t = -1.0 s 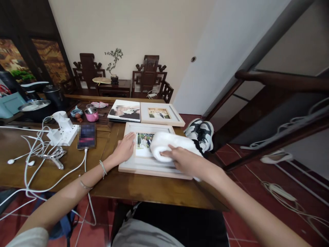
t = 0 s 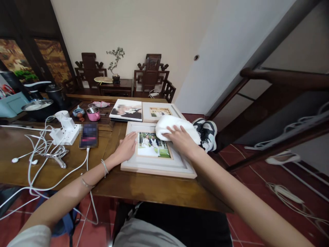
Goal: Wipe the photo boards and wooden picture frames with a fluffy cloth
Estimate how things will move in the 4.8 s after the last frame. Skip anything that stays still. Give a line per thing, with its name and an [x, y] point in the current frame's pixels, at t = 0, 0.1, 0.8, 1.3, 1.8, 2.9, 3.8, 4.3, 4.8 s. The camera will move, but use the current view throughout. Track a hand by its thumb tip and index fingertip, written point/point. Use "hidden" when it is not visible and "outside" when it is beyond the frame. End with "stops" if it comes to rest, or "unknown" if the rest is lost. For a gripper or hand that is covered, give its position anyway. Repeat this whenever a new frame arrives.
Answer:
white fluffy cloth: [176, 129] [175, 131] [165, 127] [165, 163] [161, 129] [154, 150] [168, 159] [161, 160] [156, 157]
right hand: [174, 138]/[162, 136] [171, 141]/[161, 140] [167, 137]/[153, 133] [174, 181]/[147, 173] [163, 142]/[148, 137] [155, 162]/[138, 159] [167, 175]/[151, 176] [159, 177]/[143, 173] [159, 175]/[139, 173]

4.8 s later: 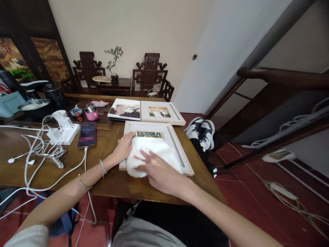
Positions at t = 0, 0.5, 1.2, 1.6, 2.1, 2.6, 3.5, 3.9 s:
white fluffy cloth: [153, 156] [195, 155] [148, 123] [186, 133] [172, 127] [148, 132] [158, 146] [182, 119]
left hand: [131, 141]/[137, 134] [132, 142]/[138, 137] [130, 140]/[132, 125] [127, 143]/[132, 127] [129, 143]/[138, 136] [136, 137]/[135, 127] [128, 143]/[138, 135] [129, 141]/[136, 133]
right hand: [156, 173]/[137, 172] [202, 172]/[180, 169] [145, 132]/[137, 131] [185, 143]/[173, 143] [167, 137]/[157, 132] [145, 142]/[135, 142] [162, 157]/[146, 156] [190, 138]/[173, 136]

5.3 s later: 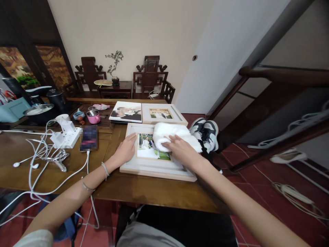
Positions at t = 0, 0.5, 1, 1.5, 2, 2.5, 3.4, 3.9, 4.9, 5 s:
white fluffy cloth: [175, 139] [177, 146] [174, 146] [175, 132] [172, 163] [166, 122] [161, 131] [168, 162] [165, 161] [159, 160]
right hand: [174, 148]/[161, 145] [179, 160]/[162, 150] [179, 159]/[161, 156] [173, 146]/[159, 138] [179, 180]/[155, 174] [172, 137]/[153, 131] [160, 145]/[145, 139] [181, 180]/[151, 177] [169, 178]/[149, 175] [161, 177]/[142, 174]

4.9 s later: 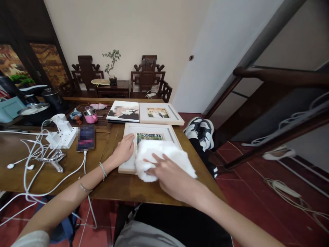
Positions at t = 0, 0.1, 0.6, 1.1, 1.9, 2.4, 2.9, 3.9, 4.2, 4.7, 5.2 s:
white fluffy cloth: [162, 160] [156, 158] [196, 155] [161, 122] [197, 154] [177, 129] [186, 173] [174, 150] [172, 128] [181, 163] [166, 132]
right hand: [166, 176]/[147, 174] [158, 175]/[140, 173] [201, 172]/[180, 166] [160, 132]/[149, 127] [200, 169]/[179, 168] [174, 140]/[163, 135] [190, 187]/[166, 184] [181, 159]/[160, 152] [171, 136]/[158, 132] [186, 178]/[161, 170] [167, 143]/[153, 139]

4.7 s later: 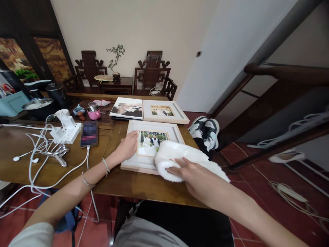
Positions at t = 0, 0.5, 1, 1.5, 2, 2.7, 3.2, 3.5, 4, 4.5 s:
white fluffy cloth: [186, 162] [171, 130] [173, 148] [174, 144] [165, 132] [162, 151] [154, 137] [172, 156] [165, 160] [159, 159]
left hand: [137, 141]/[140, 136] [137, 141]/[140, 136] [137, 141]/[140, 136] [137, 140]/[140, 135] [137, 140]/[141, 135] [138, 139]/[141, 134] [139, 135]/[139, 127] [138, 135]/[139, 131] [135, 139]/[139, 132] [136, 140]/[140, 134]
right hand: [191, 178]/[165, 168] [171, 141]/[157, 137] [176, 161]/[156, 153] [176, 156]/[156, 153] [165, 144]/[149, 139] [168, 162]/[145, 159] [150, 148]/[136, 146] [173, 171]/[152, 169] [160, 179]/[144, 170] [153, 178]/[139, 170]

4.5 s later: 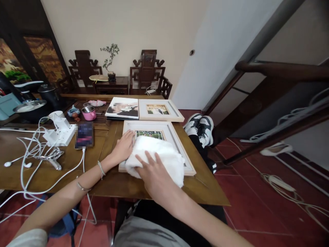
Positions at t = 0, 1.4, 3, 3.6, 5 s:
white fluffy cloth: [155, 158] [160, 121] [186, 154] [179, 145] [168, 123]
right hand: [150, 178]/[136, 170] [162, 129]/[151, 131] [209, 163]/[181, 158] [182, 157]/[163, 156] [168, 132]/[158, 128]

